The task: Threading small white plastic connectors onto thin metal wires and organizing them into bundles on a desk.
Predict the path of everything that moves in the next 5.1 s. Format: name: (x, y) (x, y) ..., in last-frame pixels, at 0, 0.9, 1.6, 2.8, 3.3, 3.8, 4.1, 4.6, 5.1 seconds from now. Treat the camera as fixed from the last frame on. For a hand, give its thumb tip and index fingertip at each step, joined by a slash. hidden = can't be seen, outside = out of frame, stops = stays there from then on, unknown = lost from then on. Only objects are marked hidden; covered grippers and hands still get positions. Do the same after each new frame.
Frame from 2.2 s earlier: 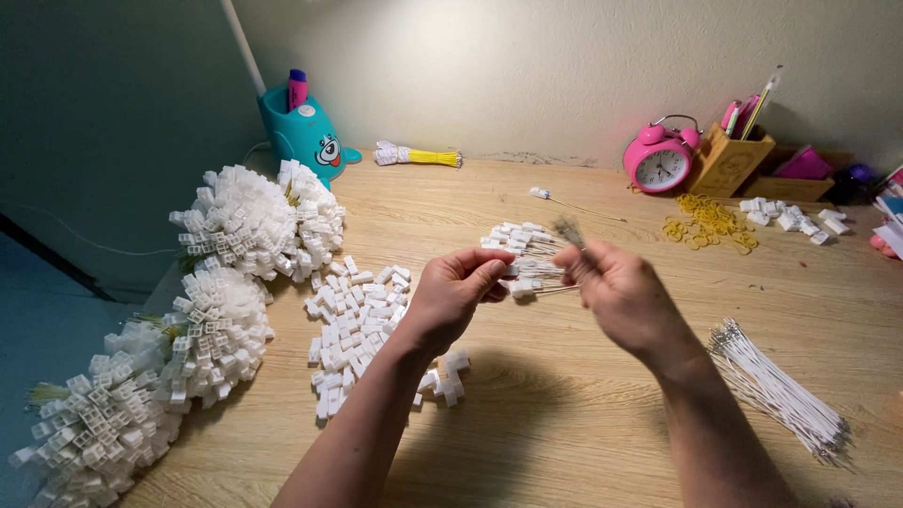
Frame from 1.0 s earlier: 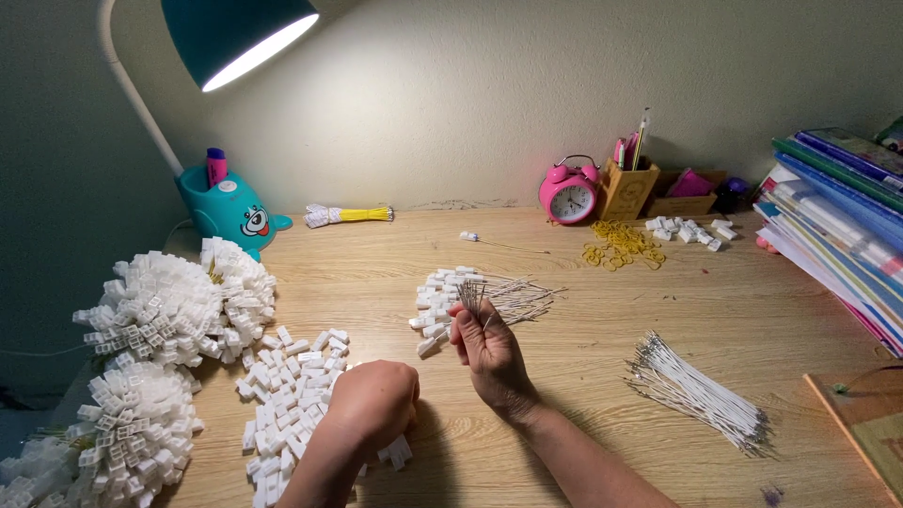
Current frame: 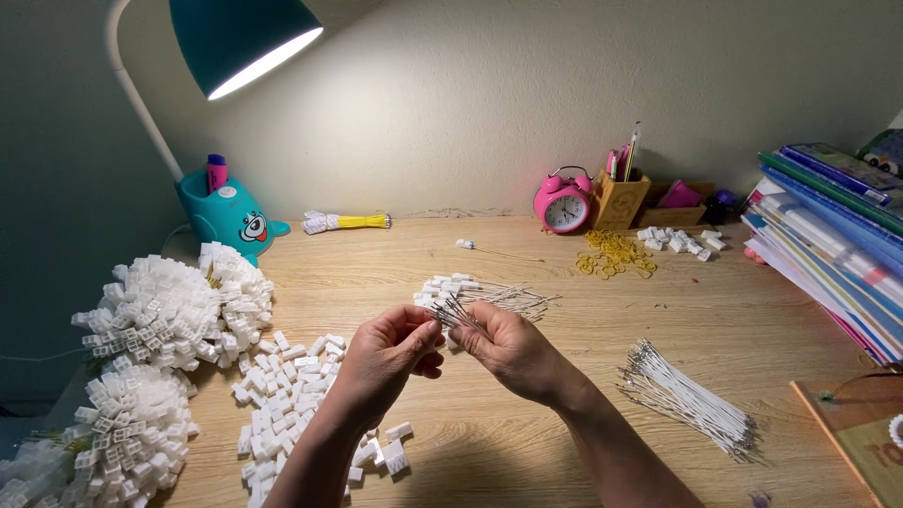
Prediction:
bunch of thin metal-tipped wires: (457, 315) (490, 289) (480, 298) stops
left hand: (436, 325)/(436, 329) (432, 305)/(437, 292) (427, 310)/(432, 296) stops
right hand: (454, 331)/(451, 339) (477, 298)/(478, 319) (464, 301)/(472, 327) (464, 304)/(466, 324) stops

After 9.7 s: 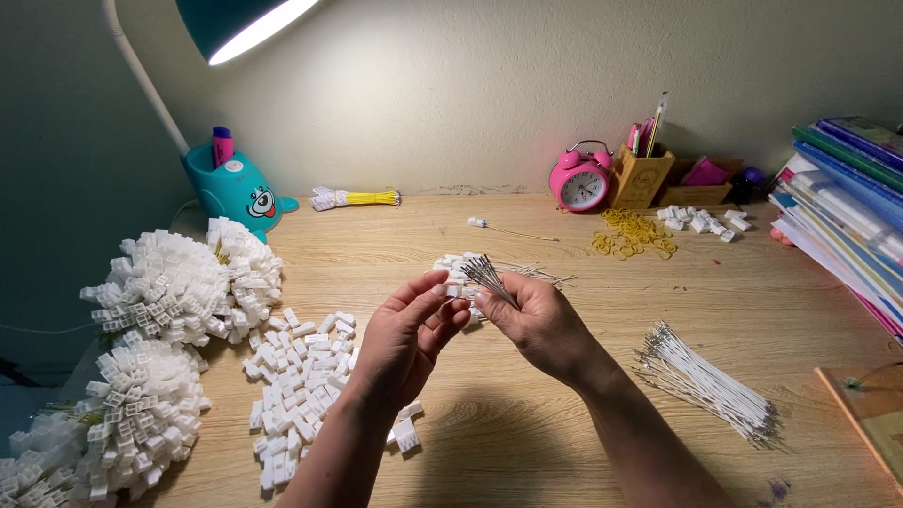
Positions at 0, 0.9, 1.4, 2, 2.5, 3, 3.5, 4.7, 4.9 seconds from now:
small white plastic connector: (453, 291) (429, 295) (406, 300) (417, 301) (422, 302) (422, 300) (427, 301) stops
right hand: (476, 292)/(477, 313) (486, 294)/(490, 312) (489, 289)/(497, 311) (489, 292)/(499, 318) (492, 300)/(498, 317) (493, 295)/(498, 313) (489, 301)/(493, 311) (482, 314)/(483, 322) (481, 313)/(482, 320)

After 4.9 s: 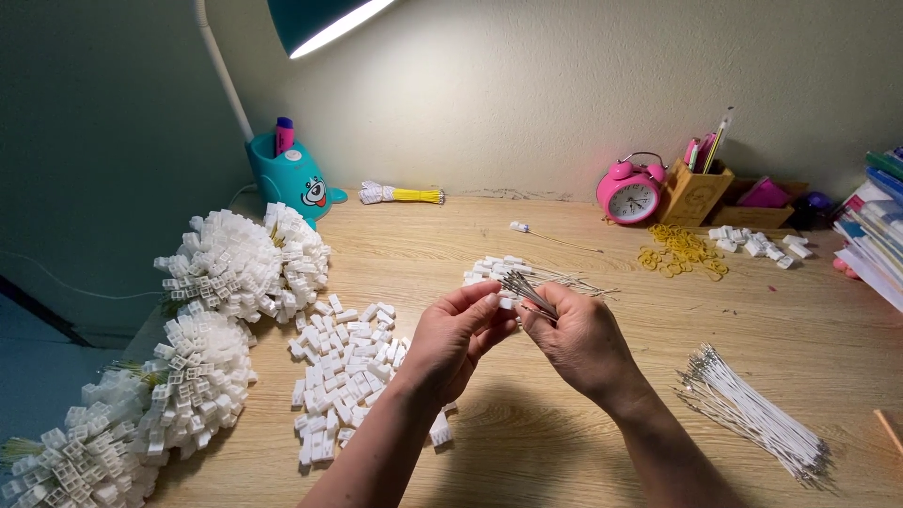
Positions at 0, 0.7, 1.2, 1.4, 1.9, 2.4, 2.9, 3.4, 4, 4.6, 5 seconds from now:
bunch of thin metal-tipped wires: (531, 295) (596, 252) (587, 278) (578, 281) (558, 277) (533, 289) (530, 288) (557, 285) (558, 285) (549, 287) (548, 289)
small white plastic connector: (505, 302) (492, 349) stops
left hand: (495, 297)/(500, 286) (469, 302)/(471, 292) (472, 380)/(465, 357) (459, 414)/(447, 397) (457, 372)/(454, 363) (503, 301)/(513, 296) (505, 295)/(506, 301) (493, 308)/(505, 288) (499, 302)/(500, 284) (496, 299)/(504, 285) (490, 297)/(498, 286)
right hand: (525, 316)/(526, 324) (579, 260)/(567, 280) (575, 257)/(562, 271) (567, 264)/(554, 269) (549, 277)/(541, 290) (525, 303)/(541, 327) (525, 303)/(543, 324) (538, 299)/(538, 305) (541, 301)/(538, 306) (537, 304)/(539, 308) (538, 306)/(544, 312)

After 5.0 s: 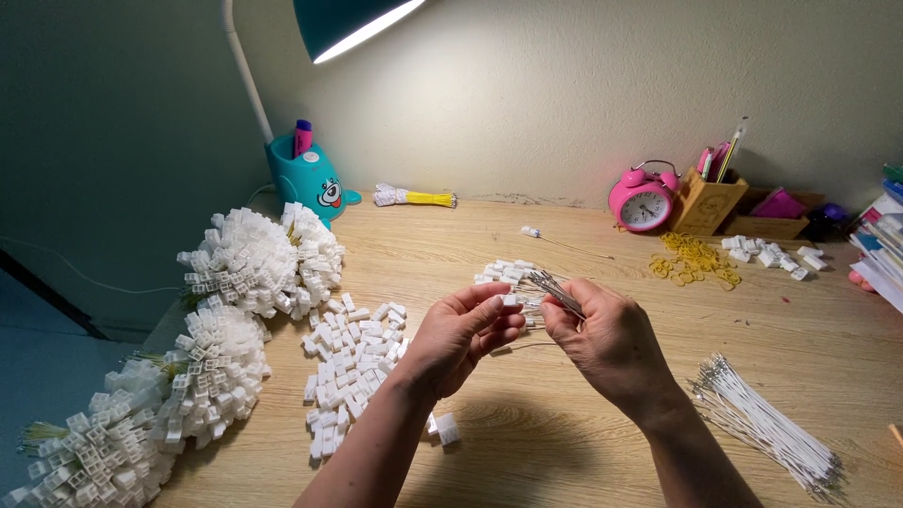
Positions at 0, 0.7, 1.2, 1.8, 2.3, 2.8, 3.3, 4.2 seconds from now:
bunch of thin metal-tipped wires: (557, 292) (556, 294) (539, 301) (643, 263) (618, 278) (549, 295) (551, 303) (565, 301)
small white plastic connector: (509, 299) (515, 304) (517, 308) (514, 328) (514, 328) (514, 328) hidden hidden
small white plastic connector: hidden hidden hidden hidden hidden (490, 341) (520, 318) (501, 325)
left hand: (500, 299)/(508, 288) (506, 301)/(513, 293) (509, 305)/(516, 296) (500, 313)/(498, 306) (443, 433)/(453, 424) (494, 365)/(498, 322) (512, 315)/(516, 306) (512, 338)/(507, 304)
right hand: (547, 309)/(554, 315) (546, 311)/(551, 315) (538, 315)/(538, 320) (619, 254)/(605, 285) (603, 268)/(604, 288) (533, 300)/(535, 316) (539, 322)/(538, 326) (546, 319)/(542, 323)

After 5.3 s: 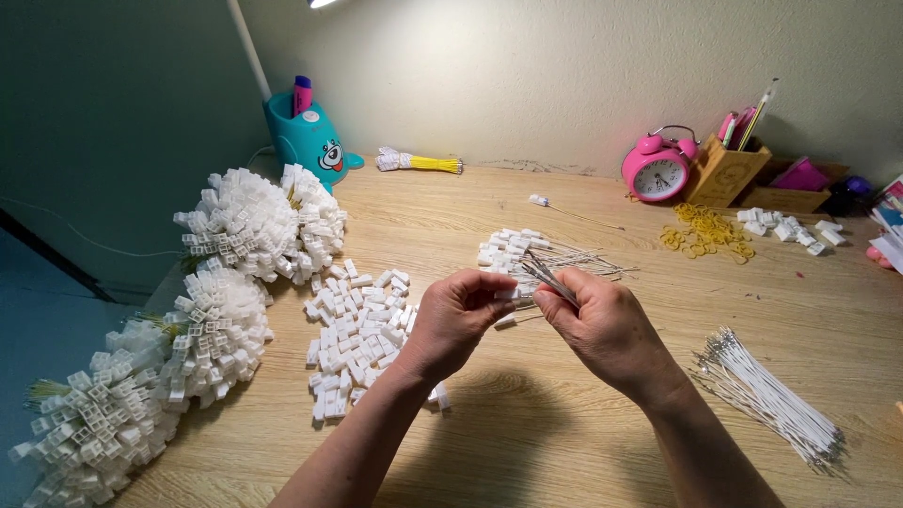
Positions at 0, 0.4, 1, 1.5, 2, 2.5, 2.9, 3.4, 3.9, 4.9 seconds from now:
bunch of thin metal-tipped wires: (550, 278) (546, 284) (556, 276) (554, 277) (549, 279) (537, 285) (530, 288) (677, 242) (574, 320) (554, 323)
small white plastic connector: (508, 294) (512, 297) (508, 291) (509, 291) (512, 294) (516, 296) (511, 299) (505, 310) (499, 321) hidden
left hand: (516, 305)/(515, 281) (525, 313)/(523, 289) (522, 302)/(513, 280) (521, 302)/(509, 274) (523, 304)/(512, 276) (525, 307)/(513, 279) (520, 307)/(512, 282) (507, 318)/(500, 296) (452, 409)/(457, 410) (511, 327)/(511, 318)
right hand: (545, 298)/(544, 305) (540, 298)/(547, 304) (551, 292)/(555, 302) (548, 293)/(553, 306) (546, 293)/(548, 306) (537, 298)/(537, 304) (527, 299)/(530, 307) (670, 231)/(645, 235) (563, 314)/(546, 316) (527, 331)/(531, 334)

